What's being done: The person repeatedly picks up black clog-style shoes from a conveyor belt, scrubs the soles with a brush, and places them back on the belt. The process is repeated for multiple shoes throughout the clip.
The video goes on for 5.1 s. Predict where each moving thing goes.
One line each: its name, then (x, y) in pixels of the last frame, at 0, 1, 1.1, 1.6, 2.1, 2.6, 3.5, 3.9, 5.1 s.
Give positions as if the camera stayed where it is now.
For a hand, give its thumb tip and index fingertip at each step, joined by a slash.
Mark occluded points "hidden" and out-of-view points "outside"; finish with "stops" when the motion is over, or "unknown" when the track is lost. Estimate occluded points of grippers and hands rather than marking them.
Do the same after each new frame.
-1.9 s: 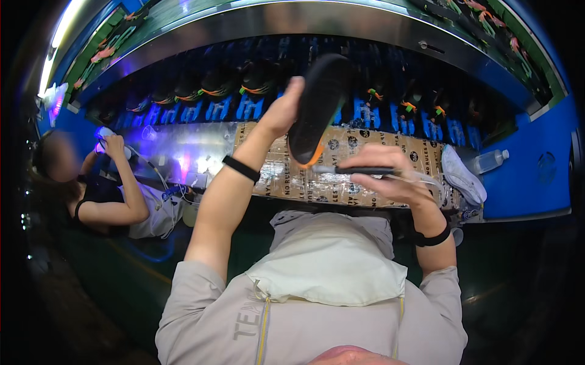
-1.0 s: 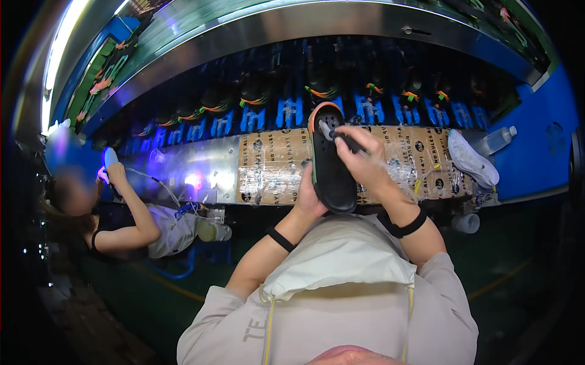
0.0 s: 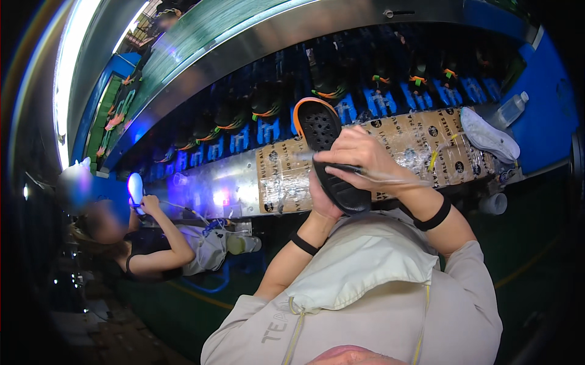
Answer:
black brush with clear feed tube: (331, 163) (334, 180) (333, 189) (350, 180) (358, 179) (370, 156) (418, 138) (412, 145) (407, 142)
black shoe sole with orange heel: (330, 153) (292, 137) (290, 137) (287, 119) (350, 117) (347, 142) (311, 163) outside hidden
left hand: (310, 163)/(338, 144) (271, 153)/(315, 134) (271, 151)/(315, 134) (259, 132)/(318, 112) (310, 115)/(336, 115) (318, 137)/(344, 135) (286, 167)/(319, 160) (249, 26)/(324, 12) outside/(405, 328)
right hand: (333, 164)/(323, 151) (339, 199)/(326, 190) (340, 201)/(327, 193) (351, 193)/(336, 181) (358, 189)/(341, 176) (364, 168)/(357, 157) (409, 140)/(408, 126) (408, 146)/(409, 136) (405, 145)/(405, 136)

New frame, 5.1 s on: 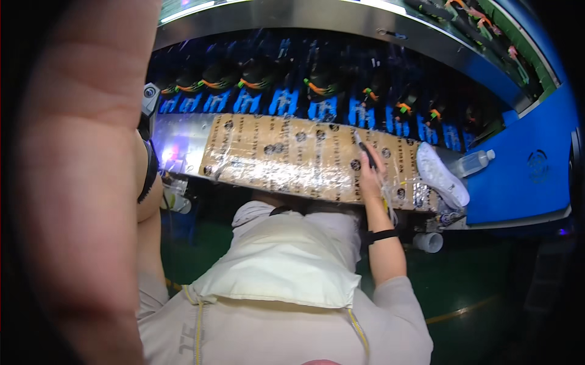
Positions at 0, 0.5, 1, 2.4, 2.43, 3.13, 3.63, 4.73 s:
black brush with clear feed tube: (366, 151) (364, 152) (371, 151) (365, 150) (363, 149) (363, 164) (369, 162) (313, 143)
black shoe sole with orange heel: hidden hidden hidden hidden hidden hidden (145, 35) (271, 151)
left hand: (234, 320)/(307, 264) outside (349, 23)/(342, 21) (255, 207)/(259, 196) (242, 189)/(247, 178) (108, 54)/(109, 45) (138, 29)/(131, 35) (236, 138)/(275, 129)
right hand: (363, 153)/(366, 145) (361, 153)/(364, 142) (367, 152)/(368, 144) (363, 150)/(365, 142) (363, 151)/(365, 143) (359, 166)/(362, 155) (361, 160)/(365, 150) (306, 146)/(305, 136)

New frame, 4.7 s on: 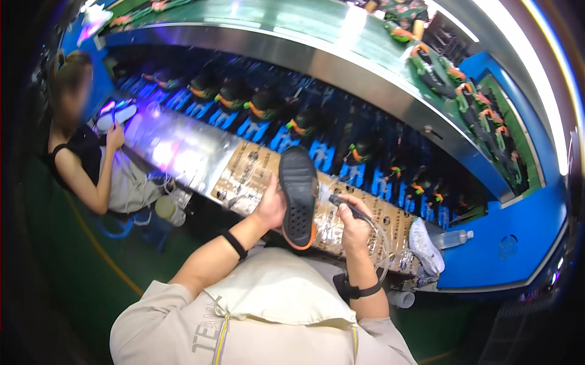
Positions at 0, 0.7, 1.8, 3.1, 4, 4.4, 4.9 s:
black brush with clear feed tube: (346, 204) (327, 186) (306, 205) (299, 209) (337, 203) (323, 195) (295, 200)
black shoe sole with orange heel: (298, 196) (301, 207) (290, 203) (300, 151) (261, 165) (274, 200) (287, 187)
left hand: (269, 172)/(307, 177) (279, 181)/(310, 186) (266, 175)/(298, 179) (277, 118)/(312, 132) (230, 137)/(265, 146) (257, 195)/(285, 204) (268, 187)/(294, 189)
right hand: (339, 205)/(339, 196) (317, 185)/(317, 176) (303, 207)/(300, 195) (296, 214)/(291, 200) (331, 205)/(330, 197) (316, 193)/(315, 189) (290, 202)/(292, 192)

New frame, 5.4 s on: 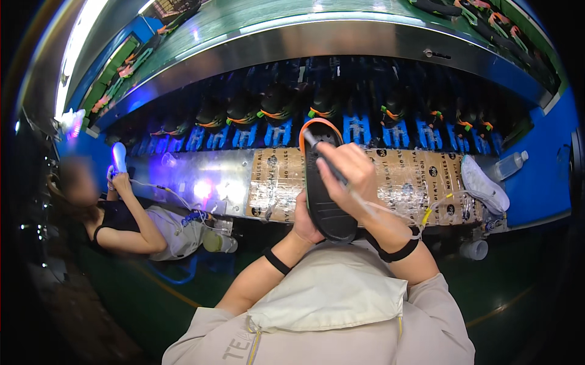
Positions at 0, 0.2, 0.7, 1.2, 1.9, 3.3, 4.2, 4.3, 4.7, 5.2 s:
black brush with clear feed tube: (327, 161) (325, 163) (318, 188) (319, 200) (338, 214) (367, 158) (339, 215) (347, 214) (395, 173) (389, 176)
black shoe sole with orange heel: (326, 182) (315, 179) (315, 173) (304, 165) (297, 146) (335, 184) (314, 176) (312, 174) (335, 156) outside
left hand: (301, 187)/(333, 174) (290, 184)/(324, 170) (287, 182)/(323, 169) (276, 178)/(310, 165) (263, 158)/(317, 151) (311, 175)/(341, 181) (290, 173)/(322, 171) (288, 173)/(321, 172) (287, 132)/(339, 138) (383, 56)/(380, 38)
right hand: (324, 162)/(323, 148) (319, 170)/(317, 153) (316, 190)/(310, 176) (320, 210)/(311, 197) (335, 229)/(324, 215) (365, 169)/(360, 156) (337, 219)/(330, 205) (344, 220)/(336, 206) (391, 174)/(393, 163) (386, 179)/(389, 168)

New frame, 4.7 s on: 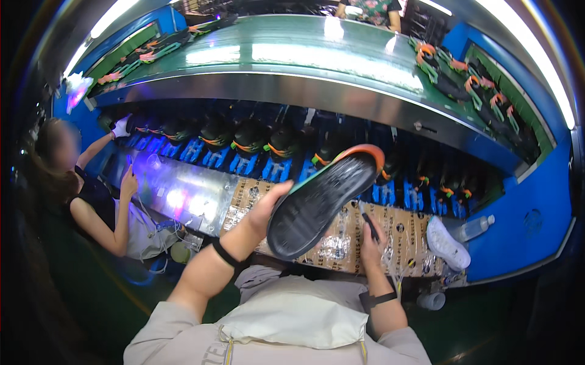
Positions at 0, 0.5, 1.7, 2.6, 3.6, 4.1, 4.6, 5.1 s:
black brush with clear feed tube: (369, 224) (363, 226) (369, 231) (360, 226) (324, 216) (317, 208) (307, 227) (305, 225)
black shoe sole with orange heel: (322, 201) (385, 62) stops
black shoe sole with orange heel: hidden hidden (130, 66) (151, 65) (288, 227) (297, 231) (294, 224) (292, 231)
left hand: (289, 173)/(331, 187) (387, 129)/(389, 113) (149, 59)/(146, 56) (158, 62)/(160, 50) (256, 207)/(293, 204) (269, 209)/(304, 210) (268, 202)/(298, 198) (267, 206)/(298, 203)
right hand: (365, 225)/(369, 216) (360, 228)/(364, 219) (366, 233)/(368, 228) (357, 229)/(362, 219) (318, 218)/(316, 210) (309, 209)/(307, 201) (302, 231)/(302, 219) (299, 232)/(292, 219)

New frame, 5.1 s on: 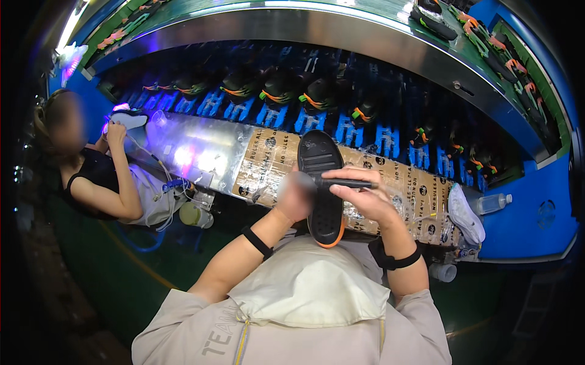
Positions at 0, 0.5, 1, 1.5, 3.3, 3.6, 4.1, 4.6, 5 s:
black brush with clear feed tube: (340, 183) (324, 194) (319, 195) (331, 180) (317, 177) (339, 156) (311, 174) (303, 179) (299, 210)
black shoe sole with orange heel: (323, 188) (306, 174) (282, 143) (310, 124) (309, 168) (311, 174) (304, 168) (291, 153) (270, 140)
left hand: (294, 160)/(328, 158) (275, 147)/(315, 144) (246, 125)/(297, 118) (272, 86)/(323, 89) (285, 171)/(312, 166) (286, 167)/(317, 164) (274, 163)/(308, 158) (258, 154)/(301, 149) (243, 139)/(291, 136)
right hand: (332, 191)/(326, 175) (319, 202)/(315, 188) (315, 204)/(311, 189) (325, 187)/(319, 171) (312, 177)/(311, 167) (325, 161)/(326, 150) (309, 172)/(306, 159) (297, 193)/(292, 179) (294, 212)/(286, 196)

